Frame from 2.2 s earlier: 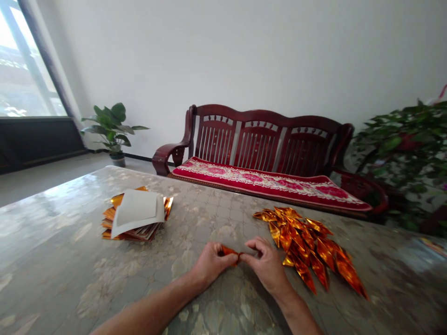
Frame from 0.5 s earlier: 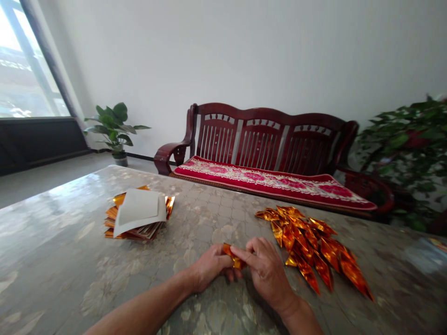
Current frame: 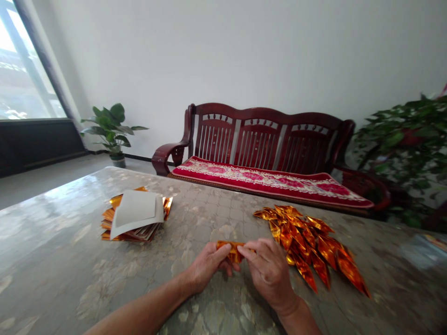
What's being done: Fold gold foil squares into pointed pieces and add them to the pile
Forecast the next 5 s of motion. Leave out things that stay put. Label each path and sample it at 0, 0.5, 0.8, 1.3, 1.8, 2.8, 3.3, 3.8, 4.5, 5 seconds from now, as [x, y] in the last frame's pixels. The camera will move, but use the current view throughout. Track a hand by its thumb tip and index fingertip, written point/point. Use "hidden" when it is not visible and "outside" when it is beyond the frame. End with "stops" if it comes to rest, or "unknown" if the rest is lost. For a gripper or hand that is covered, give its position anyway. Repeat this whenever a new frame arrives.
folded gold foil piece: [232, 250] [234, 246] [233, 247] [235, 250] [237, 254] [241, 247] [240, 247] [241, 247] [236, 257] [230, 253]
left hand: [235, 244]/[245, 259] [232, 245]/[240, 245] [232, 246]/[240, 246] [232, 249]/[234, 246] [236, 255]/[236, 259] [233, 250]/[232, 255] [231, 245]/[236, 246] [230, 245]/[237, 244] [235, 252]/[239, 260] [231, 243]/[232, 248]
right hand: [250, 253]/[237, 247] [253, 248]/[251, 239] [250, 243]/[247, 243] [246, 246]/[243, 249] [242, 247]/[237, 246] [257, 236]/[254, 240] [254, 238]/[251, 241] [253, 239]/[251, 239] [244, 247]/[241, 251] [242, 249]/[236, 246]

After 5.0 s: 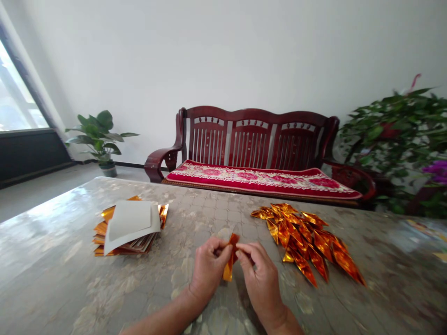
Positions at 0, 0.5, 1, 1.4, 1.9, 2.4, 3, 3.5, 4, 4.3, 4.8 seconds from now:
folded gold foil piece: [230, 257] [235, 252] [238, 258] [238, 260] [237, 265] [235, 262] [234, 257] [231, 241] [236, 245] stops
left hand: [230, 247]/[232, 252] [230, 256]/[238, 248] [228, 244]/[228, 241] [232, 250]/[233, 252] [235, 250]/[230, 252] [231, 252]/[232, 256] [232, 254]/[232, 260] [219, 233]/[217, 240] [230, 243]/[228, 248] [227, 241]/[224, 250] [228, 242]/[223, 253]
right hand: [242, 252]/[236, 249] [235, 250]/[236, 239] [241, 248]/[235, 247] [239, 248]/[235, 245] [235, 251]/[231, 248] [237, 254]/[231, 250] [237, 254]/[236, 257] [247, 242]/[250, 232] [250, 239]/[248, 236] [256, 239]/[246, 236] [250, 241]/[245, 238]

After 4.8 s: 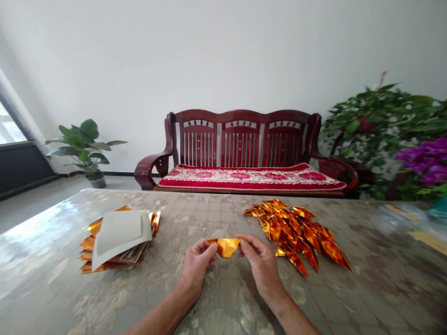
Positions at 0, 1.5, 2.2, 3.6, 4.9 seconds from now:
folded gold foil piece: [227, 247] [226, 251] [226, 250] [224, 252] [220, 254]
left hand: [220, 243]/[216, 254] [218, 248]/[217, 252] [220, 249]/[217, 256] [218, 245]/[215, 254] [229, 260]/[231, 257]
right hand: [241, 240]/[236, 238] [237, 241]/[237, 241] [237, 241]/[241, 247] [235, 253]/[233, 251] [232, 252]/[233, 238]

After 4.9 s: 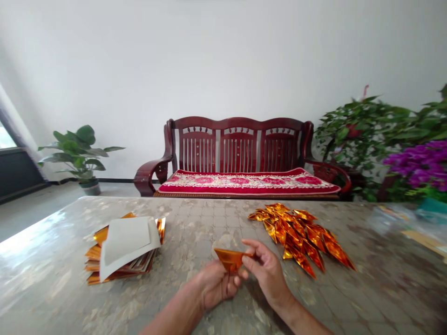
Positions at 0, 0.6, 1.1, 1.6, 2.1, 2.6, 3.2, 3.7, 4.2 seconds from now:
folded gold foil piece: [231, 259] [237, 253] [239, 254] [238, 257] [236, 259] [239, 263] [239, 263] [238, 256] [238, 254]
left hand: [240, 265]/[242, 261] [225, 249]/[224, 235] [227, 251]/[232, 245] [228, 253]/[235, 252] [225, 259]/[231, 257] [226, 262]/[234, 260] [229, 262]/[235, 263] [225, 258]/[231, 261] [224, 258]/[231, 260]
right hand: [244, 256]/[243, 242] [249, 253]/[246, 238] [253, 252]/[247, 247] [252, 254]/[239, 252] [251, 258]/[236, 256] [250, 258]/[242, 262] [249, 262]/[245, 266] [251, 254]/[243, 248] [252, 254]/[246, 247]

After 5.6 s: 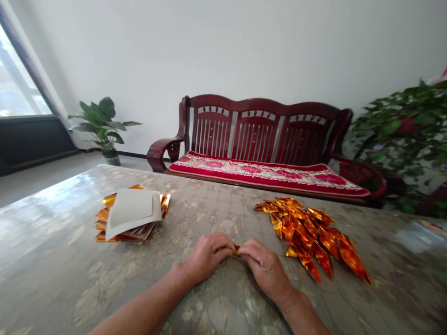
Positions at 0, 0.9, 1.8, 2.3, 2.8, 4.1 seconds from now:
right hand: [244, 252]/[236, 257] [243, 253]/[240, 261] [244, 251]/[239, 258] [245, 252]/[237, 254] [245, 251]/[238, 253] [244, 251]/[238, 246]

